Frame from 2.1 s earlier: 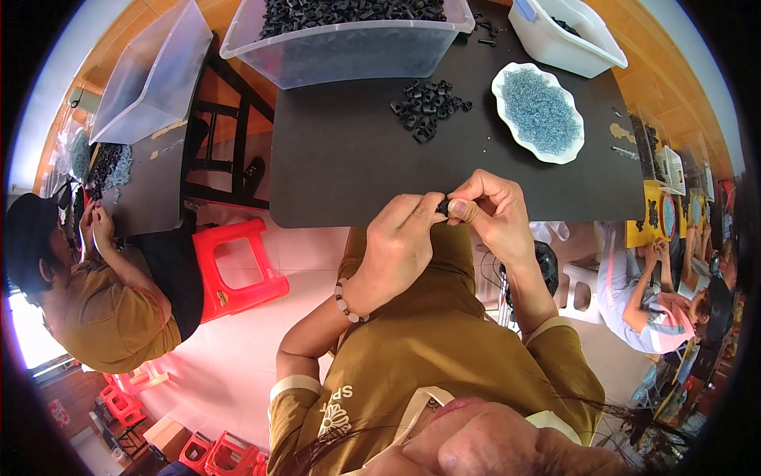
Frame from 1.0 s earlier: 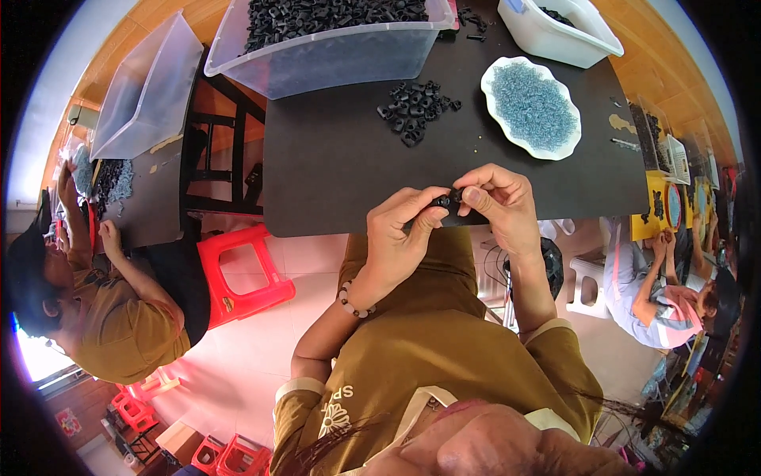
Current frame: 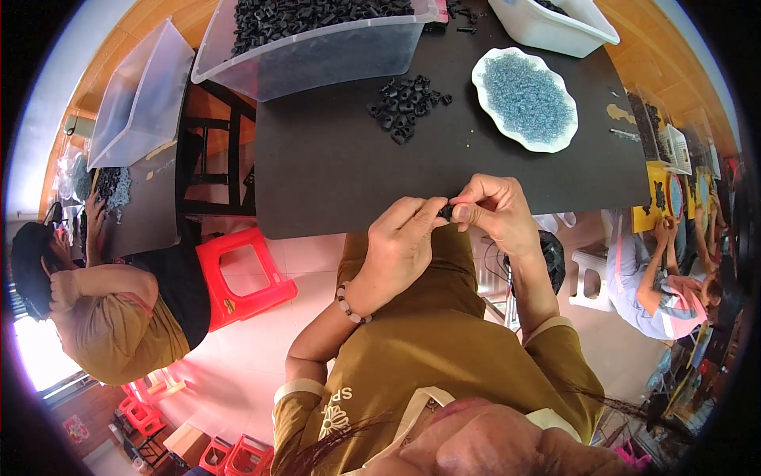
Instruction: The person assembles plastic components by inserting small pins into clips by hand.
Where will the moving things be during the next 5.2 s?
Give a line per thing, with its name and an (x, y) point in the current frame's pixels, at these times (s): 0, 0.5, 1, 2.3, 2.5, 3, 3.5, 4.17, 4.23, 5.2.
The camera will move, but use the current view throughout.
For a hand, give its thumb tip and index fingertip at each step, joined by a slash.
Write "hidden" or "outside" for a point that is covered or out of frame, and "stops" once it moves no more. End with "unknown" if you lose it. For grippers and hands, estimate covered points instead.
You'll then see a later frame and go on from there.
black plastic clip assembly: (446, 212) (447, 209) (426, 199) (374, 162) (375, 163) (380, 164) (387, 169) (392, 172) (395, 174) (408, 184)
small black plastic clip: hidden hidden hidden hidden (425, 80) (424, 97) (432, 130) (420, 158) (420, 161) (422, 182)
left hand: (435, 215)/(444, 199) (427, 214)/(444, 195) (421, 203)/(419, 188) (372, 172)/(380, 155) (376, 173)/(381, 155) (382, 174)/(386, 156) (390, 177)/(391, 159) (398, 181)/(395, 160) (401, 183)/(397, 162) (414, 191)/(407, 168)
right hand: (452, 208)/(456, 206) (447, 208)/(461, 213) (436, 194)/(444, 197) (442, 85)/(444, 79) (435, 80)/(437, 76) (426, 92)/(427, 92) (440, 121)/(434, 123) (425, 153)/(414, 142) (423, 157)/(413, 145) (428, 177)/(421, 172)

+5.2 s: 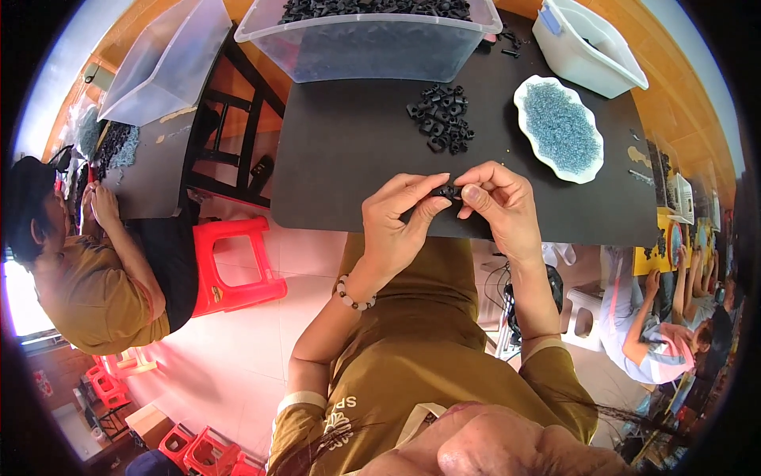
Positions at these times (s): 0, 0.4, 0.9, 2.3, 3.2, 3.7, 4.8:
black plastic clip assembly: (442, 192) (445, 196) (445, 195) (450, 206) (449, 204) (450, 208) (411, 169)
left hand: (447, 200)/(443, 175) (449, 205)/(447, 183) (449, 203)/(446, 182) (437, 207)/(450, 191) (445, 209)/(447, 190) (438, 207)/(448, 195) (400, 176)/(411, 160)
right hand: (466, 187)/(458, 181) (463, 188)/(458, 187) (463, 187)/(458, 186) (453, 204)/(462, 207) (458, 201)/(468, 206) (449, 201)/(459, 206) (479, 149)/(478, 135)

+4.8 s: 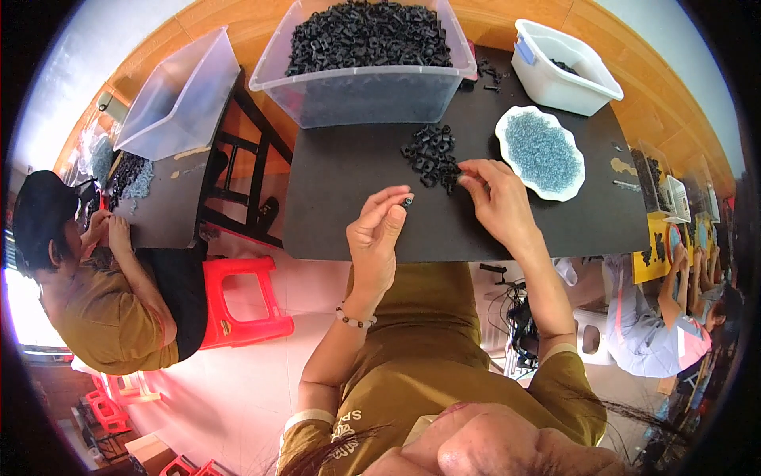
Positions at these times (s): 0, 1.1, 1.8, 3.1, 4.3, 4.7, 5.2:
black plastic clip assembly: (407, 202) (410, 205) (422, 217) (441, 252) (455, 253) (461, 256) (446, 241)
small black plastic clip: (455, 175) (452, 150) (447, 206) (446, 251) hidden hidden hidden
left hand: (398, 208)/(407, 194) (405, 212)/(410, 197) (424, 226)/(422, 204) (435, 258)/(439, 242) (455, 261)/(453, 241) (456, 268)/(460, 245) (444, 252)/(445, 232)
right hand: (467, 181)/(465, 168) (457, 148)/(453, 142) (457, 201)/(449, 199) (445, 251)/(449, 252) (481, 237)/(445, 246) (485, 243)/(447, 254) (469, 240)/(436, 245)

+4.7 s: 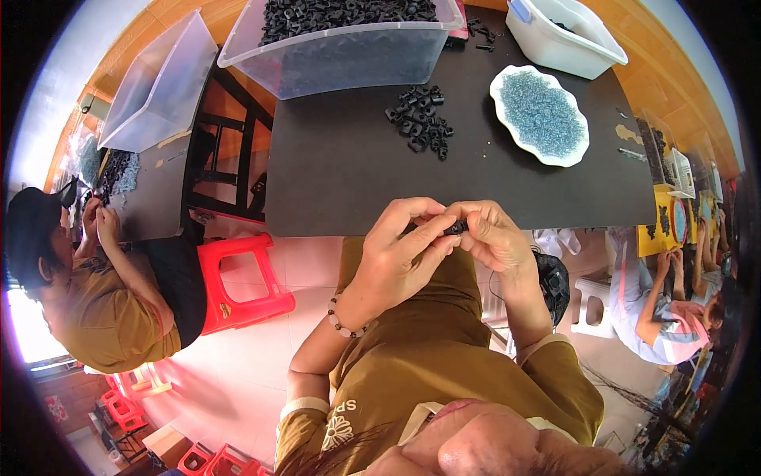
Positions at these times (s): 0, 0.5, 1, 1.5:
black plastic clip assembly: (454, 227) (437, 210) (451, 188) hidden
left hand: (449, 240)/(452, 215) (436, 223)/(435, 201) (435, 212)/(436, 191) (426, 206)/(430, 197)
right hand: (479, 212)/(438, 225) (462, 210)/(426, 216) (459, 183)/(449, 185) outside

